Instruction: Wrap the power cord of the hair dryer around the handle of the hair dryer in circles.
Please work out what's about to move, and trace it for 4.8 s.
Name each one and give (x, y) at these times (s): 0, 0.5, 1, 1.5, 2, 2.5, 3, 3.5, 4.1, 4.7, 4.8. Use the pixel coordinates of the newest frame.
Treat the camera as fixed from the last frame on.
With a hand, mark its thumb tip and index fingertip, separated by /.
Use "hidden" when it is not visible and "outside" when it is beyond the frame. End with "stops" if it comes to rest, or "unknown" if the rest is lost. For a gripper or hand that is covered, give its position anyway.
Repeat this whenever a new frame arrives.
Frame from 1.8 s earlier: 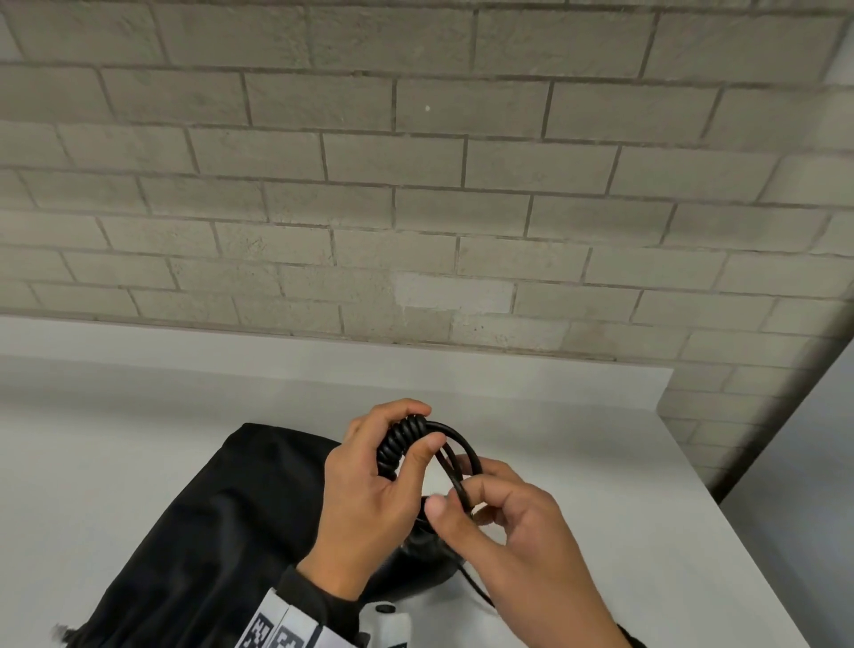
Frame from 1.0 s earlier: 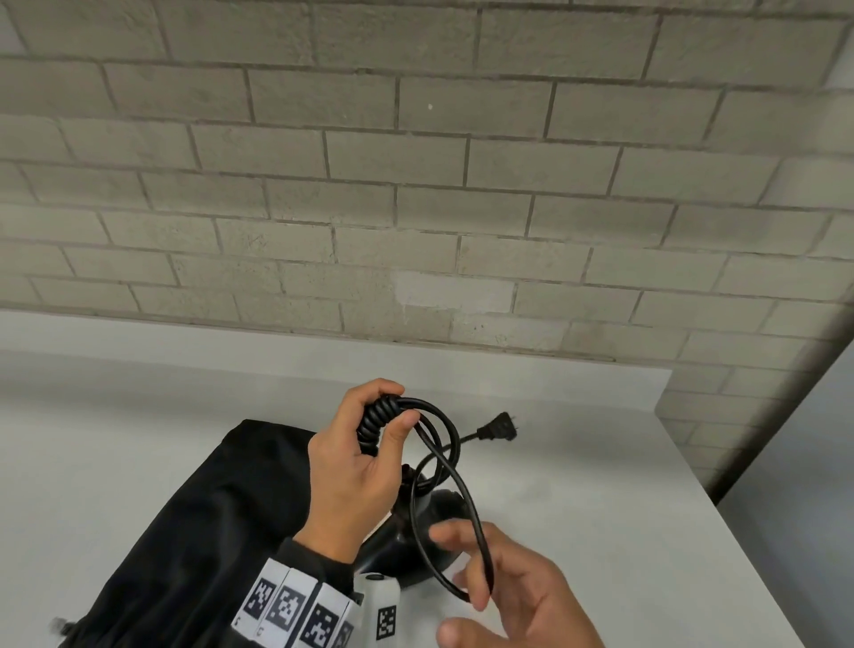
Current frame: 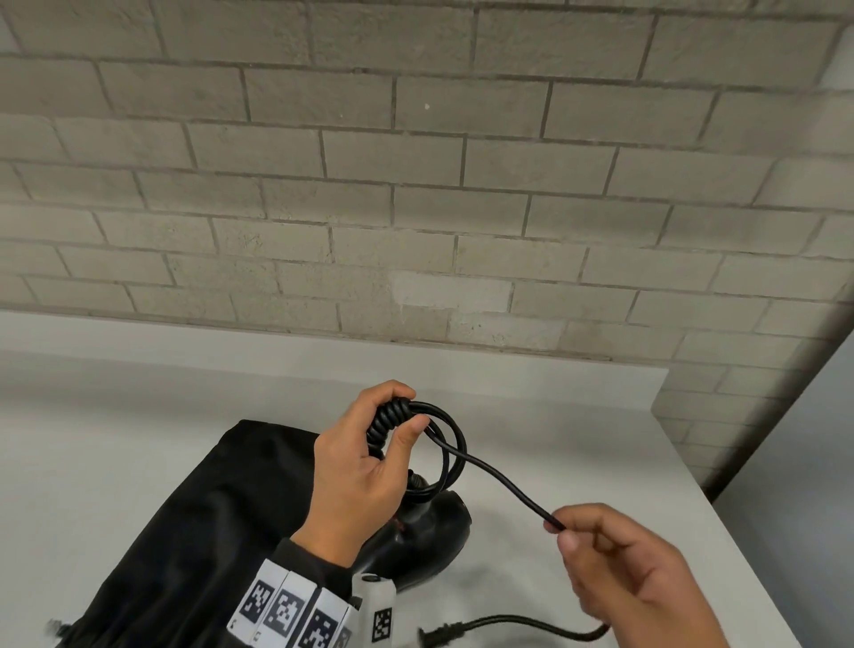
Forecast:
black hair dryer with power cord: (418, 526) (423, 537) (428, 544) (425, 545) (431, 543) (432, 541) (429, 540) stops
left hand: (420, 419)/(411, 391) (436, 434)/(429, 403) (476, 476)/(446, 417) (459, 460)/(445, 435) (449, 452)/(436, 434) (445, 449)/(434, 428) (446, 438)/(444, 416) (444, 442)/(437, 421) (449, 446)/(437, 413) (448, 437)/(437, 416) (446, 435)/(436, 416)
right hand: (554, 544)/(547, 538) (508, 498)/(489, 506) (505, 430)/(485, 423) (466, 401)/(457, 400) (462, 451)/(445, 429) (448, 468)/(442, 475) (444, 465)/(437, 472) (438, 476)/(439, 468) (471, 459)/(457, 519) (447, 512)/(433, 512) (467, 513)/(445, 530)

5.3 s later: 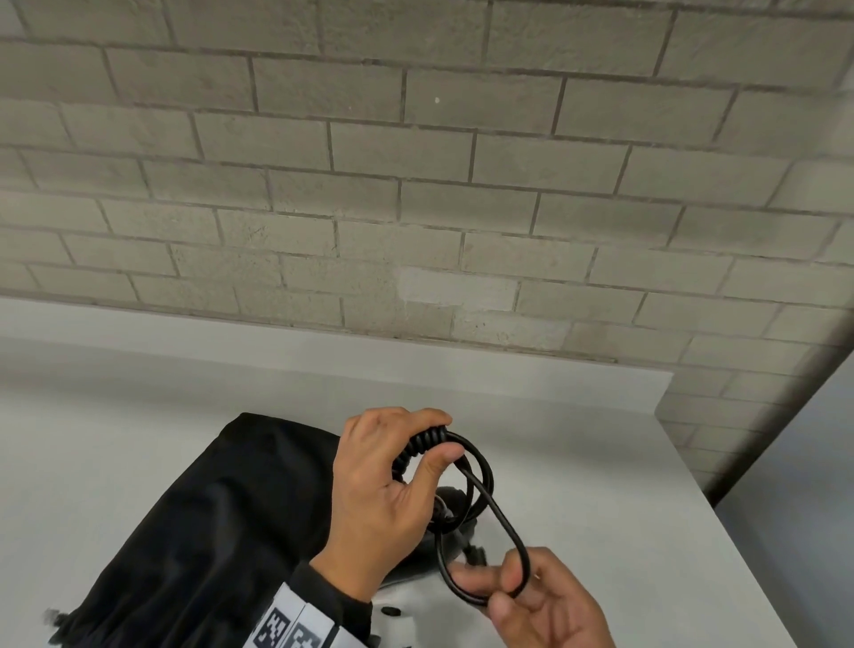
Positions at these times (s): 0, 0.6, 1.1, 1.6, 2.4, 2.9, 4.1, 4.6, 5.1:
left hand: (456, 442)/(450, 422) (457, 440)/(451, 420) (470, 454)/(464, 438) (482, 490)/(463, 458) (463, 464)/(447, 450) (465, 471)/(445, 454) (445, 427)/(429, 414) unknown
right hand: (483, 635)/(487, 607) (618, 604)/(550, 558) (600, 452)/(596, 459) (567, 403)/(543, 395) (517, 494)/(518, 485) (473, 463)/(496, 419) (448, 579)/(446, 536) unknown

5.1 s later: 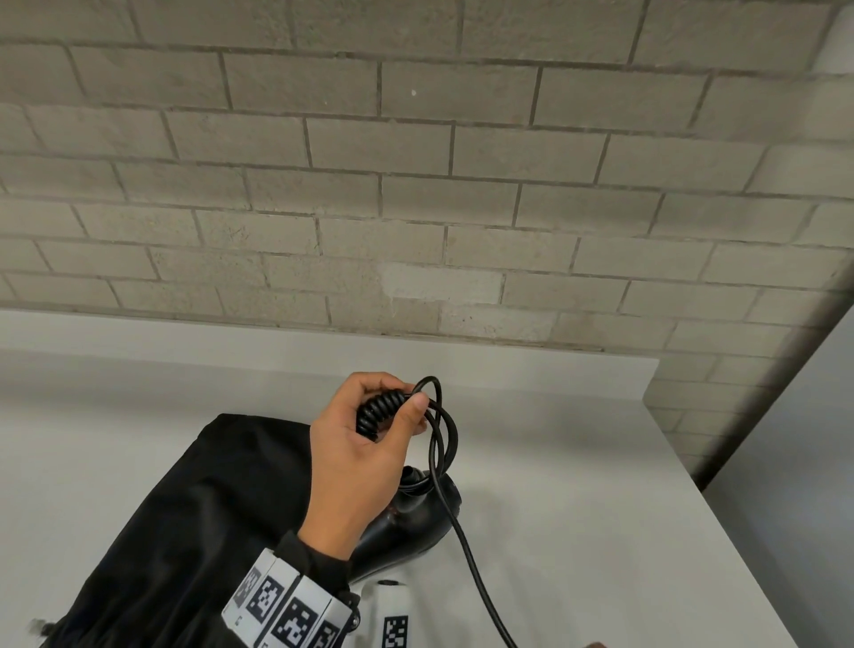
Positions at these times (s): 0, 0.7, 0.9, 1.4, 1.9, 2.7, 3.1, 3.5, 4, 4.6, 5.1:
black hair dryer with power cord: hidden (412, 533) (406, 535) (411, 536) (423, 545) (420, 531) (420, 531) (423, 533) (434, 542) (441, 540) (431, 552)

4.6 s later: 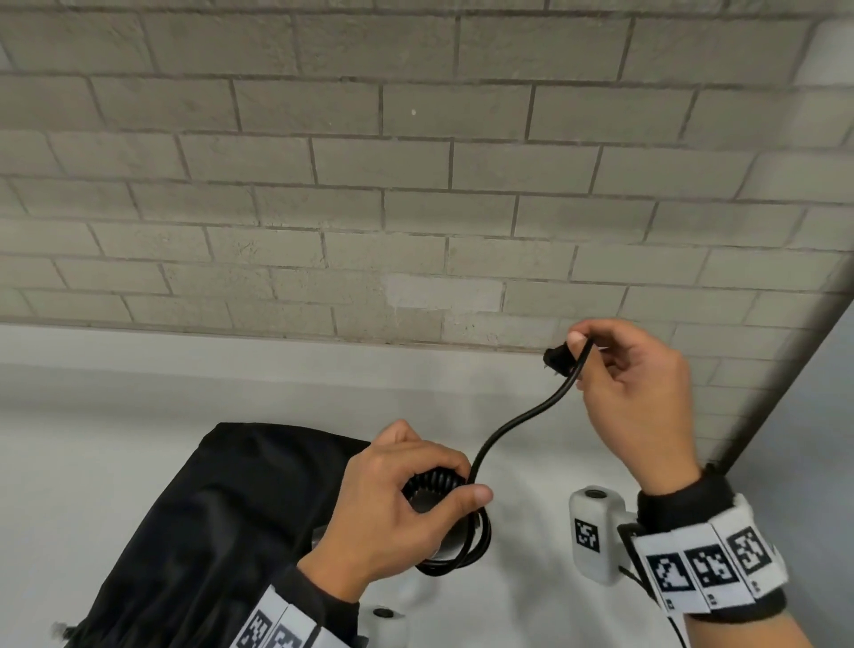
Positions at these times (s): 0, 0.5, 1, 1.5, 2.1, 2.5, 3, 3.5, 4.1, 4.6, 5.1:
black hair dryer with power cord: (446, 537) (437, 549) (439, 536) (436, 536) (429, 541) (436, 546) (439, 551) (453, 551) (459, 557) (452, 557) (453, 551)
left hand: (490, 490)/(470, 478) (495, 471)/(471, 482) (467, 431)/(457, 456) (457, 431)/(459, 459) (450, 427)/(437, 404) (465, 442)/(473, 440) (476, 457)/(463, 491) (504, 507)/(490, 489) (497, 491)/(498, 482) (485, 495)/(486, 482) (483, 487)/(487, 480)
right hand: (579, 338)/(569, 334) (618, 323)/(611, 316) (530, 403)/(526, 410) (464, 455)/(443, 461) (481, 545)/(460, 490) (573, 458)/(580, 407) (598, 310)/(598, 269) (648, 287)/(652, 247) (651, 269)/(660, 234) (623, 345)/(630, 323) (490, 511)/(481, 502)

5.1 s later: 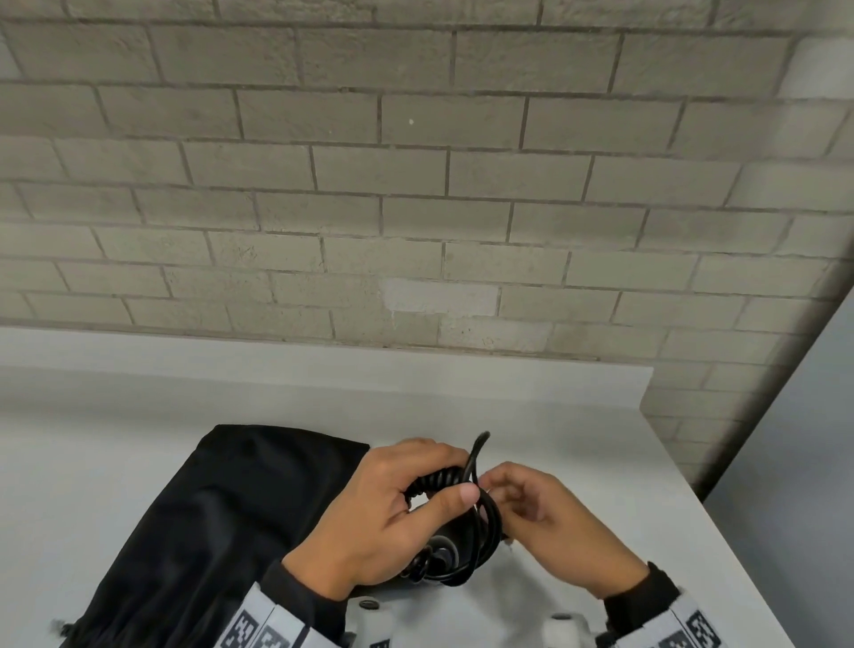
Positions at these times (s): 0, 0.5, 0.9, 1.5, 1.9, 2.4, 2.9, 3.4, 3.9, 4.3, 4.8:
black hair dryer with power cord: (446, 546) (446, 549) (442, 544) (441, 546) (440, 546) (441, 548) (446, 553) (459, 556) (460, 561) (456, 558) (452, 558)
left hand: (474, 482)/(479, 476) (475, 489)/(479, 473) (466, 475)/(470, 466) (471, 475)/(470, 468) (473, 477)/(457, 471) (477, 483)/(483, 454) (500, 514)/(489, 446) (511, 531)/(505, 470) (508, 519)/(498, 478) (500, 510)/(489, 494) (484, 509)/(477, 493)
right hand: (483, 509)/(474, 499) (470, 480)/(454, 477) (443, 614)/(481, 441) (467, 519)/(472, 489) (523, 459)/(523, 438) (563, 415)/(559, 404) (582, 351)/(577, 349) (595, 311)/(589, 309) (610, 306)/(600, 302) (590, 332)/(627, 302) (487, 475)/(475, 455)

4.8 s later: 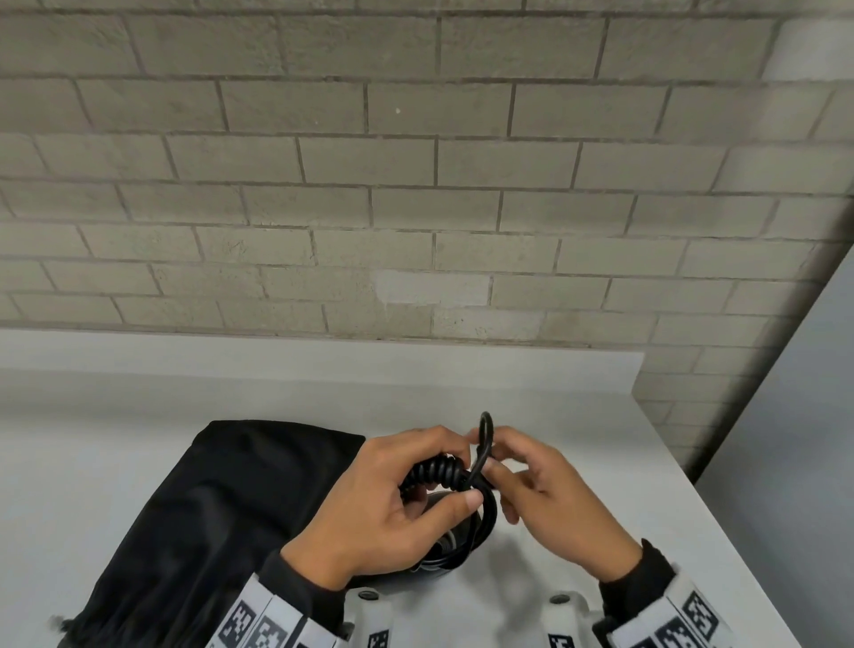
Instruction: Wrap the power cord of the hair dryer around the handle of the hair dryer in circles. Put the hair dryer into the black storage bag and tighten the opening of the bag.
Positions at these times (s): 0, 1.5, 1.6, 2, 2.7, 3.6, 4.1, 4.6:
black hair dryer with power cord: (446, 541) (433, 537) (437, 537) (436, 541) (441, 553) (467, 558) (463, 546) (514, 497)
left hand: (476, 492)/(468, 477) (472, 462)/(461, 460) (473, 463)/(464, 459) (474, 463)/(467, 444) (492, 505)/(488, 460) (479, 496)/(500, 467) outside outside
right hand: (480, 459)/(467, 440) (467, 519)/(475, 489) (473, 506)/(485, 487) (530, 429)/(528, 413) (536, 387)/(527, 378) (515, 506)/(456, 511) outside/(511, 618) (563, 629)/(570, 598)

